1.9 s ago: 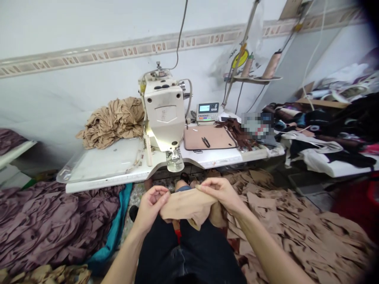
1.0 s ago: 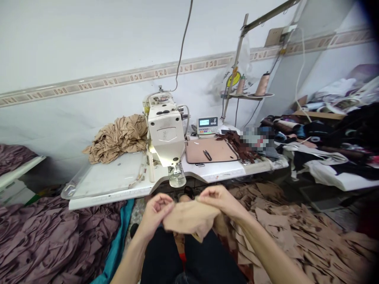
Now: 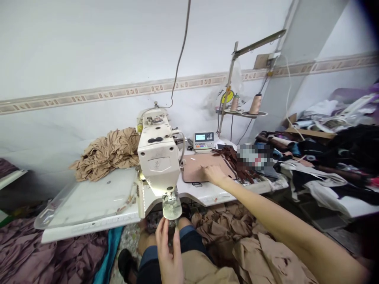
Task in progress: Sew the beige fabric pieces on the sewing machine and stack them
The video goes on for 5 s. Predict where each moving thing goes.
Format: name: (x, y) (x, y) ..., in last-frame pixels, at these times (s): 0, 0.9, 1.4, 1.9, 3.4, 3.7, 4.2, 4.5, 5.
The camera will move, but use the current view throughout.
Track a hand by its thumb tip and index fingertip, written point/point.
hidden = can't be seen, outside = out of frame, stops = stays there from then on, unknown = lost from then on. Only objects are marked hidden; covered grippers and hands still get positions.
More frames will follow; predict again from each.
black thread snips: (203, 168) (171, 114) (156, 116) (195, 153) (211, 176) stops
right hand: (200, 173)/(204, 174) (172, 119)/(174, 117) (159, 119)/(162, 117) (196, 155)/(196, 158) (185, 244)/(180, 255) (185, 245)/(178, 255) (184, 245)/(179, 256) (183, 247)/(178, 256) (180, 246)/(177, 258)

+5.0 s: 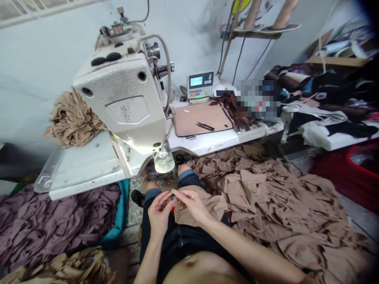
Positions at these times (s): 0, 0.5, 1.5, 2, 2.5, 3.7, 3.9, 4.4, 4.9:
small metal bobbin case: (172, 197) (174, 198) (166, 194) (163, 196) (170, 195) (173, 199) (174, 199) (172, 199) (171, 188)
left hand: (173, 200)/(168, 192) (173, 201)/(170, 194) (167, 200)/(169, 201) (163, 201)/(163, 203) (169, 200)/(170, 201) (171, 204)/(173, 206) (172, 204)/(174, 206) (172, 204)/(175, 205) (171, 193)/(170, 194)
right hand: (173, 192)/(171, 199) (175, 191)/(171, 198) (171, 198)/(172, 196) (161, 206)/(166, 213) (177, 189)/(173, 194) (181, 192)/(171, 196) (181, 191)/(172, 198) (174, 200)/(177, 206) (182, 201)/(186, 207)

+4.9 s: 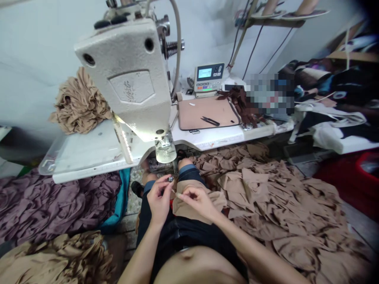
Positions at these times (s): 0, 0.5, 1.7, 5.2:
small metal bobbin case: (171, 179) (163, 173) hidden hidden
left hand: (171, 184)/(169, 185) (172, 165)/(169, 167) (167, 158)/(165, 161) unknown
right hand: (181, 193)/(184, 199) (210, 188)/(210, 192) (198, 193)/(201, 197) (129, 215)/(128, 215)

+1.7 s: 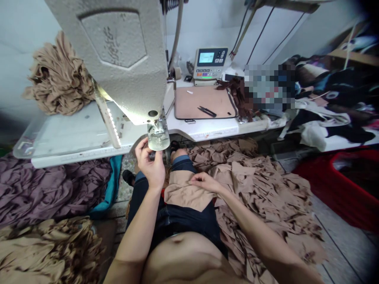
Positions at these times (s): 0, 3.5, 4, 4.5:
right hand: (188, 183)/(191, 187) (118, 202)/(117, 203) (113, 204)/(111, 204) (114, 204)/(115, 205)

